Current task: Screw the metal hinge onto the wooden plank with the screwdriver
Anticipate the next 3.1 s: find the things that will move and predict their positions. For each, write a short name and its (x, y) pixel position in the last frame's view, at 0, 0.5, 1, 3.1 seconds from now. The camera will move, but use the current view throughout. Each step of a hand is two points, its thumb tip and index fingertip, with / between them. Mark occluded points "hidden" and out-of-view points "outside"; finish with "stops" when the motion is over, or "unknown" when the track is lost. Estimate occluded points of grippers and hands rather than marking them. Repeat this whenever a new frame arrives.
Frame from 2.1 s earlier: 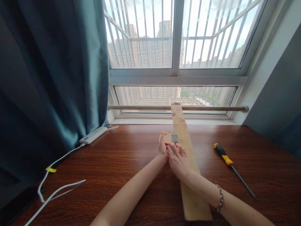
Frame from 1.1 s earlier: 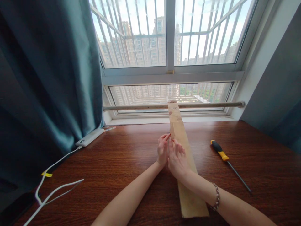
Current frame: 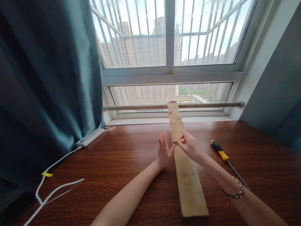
long wooden plank: (183, 152) (183, 151) (195, 149) (241, 143)
small wood piece with metal hinge: (178, 136) (179, 135) (190, 131) (235, 128)
left hand: (173, 145)/(167, 134) (173, 144)/(172, 137) (179, 146)/(177, 135) (192, 165)/(192, 149)
right hand: (179, 142)/(179, 133) (183, 135)/(182, 140) (195, 133)/(193, 136) (238, 129)/(241, 122)

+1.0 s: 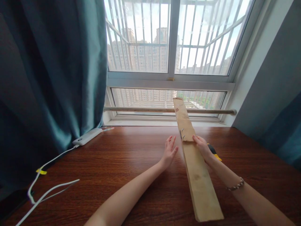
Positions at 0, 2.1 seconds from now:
long wooden plank: (192, 151) (233, 147)
small wood piece with metal hinge: (187, 134) (228, 133)
left hand: (177, 148)/(176, 138) (188, 165)/(189, 151)
right hand: (192, 136)/(190, 139) (230, 133)/(233, 128)

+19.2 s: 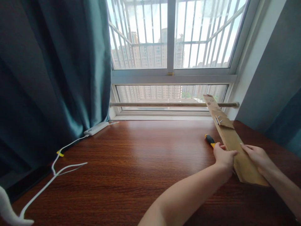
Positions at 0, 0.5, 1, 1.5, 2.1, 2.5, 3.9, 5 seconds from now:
long wooden plank: (230, 136) (186, 138) (172, 141) (173, 142) stops
small wood piece with metal hinge: (223, 121) (184, 123) (169, 127) (169, 127) (170, 126) (163, 129) (156, 130) (156, 129)
black and yellow screwdriver: (214, 146) (214, 146) (214, 146) (214, 146) (214, 146) (214, 146) (208, 127) (178, 117)
left hand: (241, 153)/(227, 143) (184, 161)/(180, 151) (169, 162)/(167, 155) (170, 164)/(167, 149) (173, 135)/(164, 122) (169, 134)/(160, 124) (163, 130)/(162, 129) (163, 130)/(161, 128)
right hand: (239, 146)/(236, 147) (191, 147)/(192, 150) (177, 149)/(179, 152) (178, 148)/(181, 148) (171, 135)/(177, 126) (165, 138)/(167, 124) (209, 120)/(212, 123) (182, 115)/(185, 114)

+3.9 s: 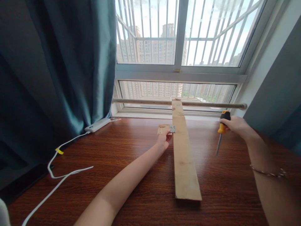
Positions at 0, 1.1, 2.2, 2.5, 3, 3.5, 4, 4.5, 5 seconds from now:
black and yellow screwdriver: (222, 129) (191, 117) (189, 117) (189, 116) (188, 119) (190, 119) (188, 119) stops
right hand: (220, 121)/(223, 125) (192, 115)/(195, 114) (189, 115)/(197, 114) (190, 114)/(193, 114) (188, 115)/(192, 117) (191, 113)/(193, 117) (187, 115)/(191, 117) (186, 120)/(190, 116) (185, 116)/(189, 118)

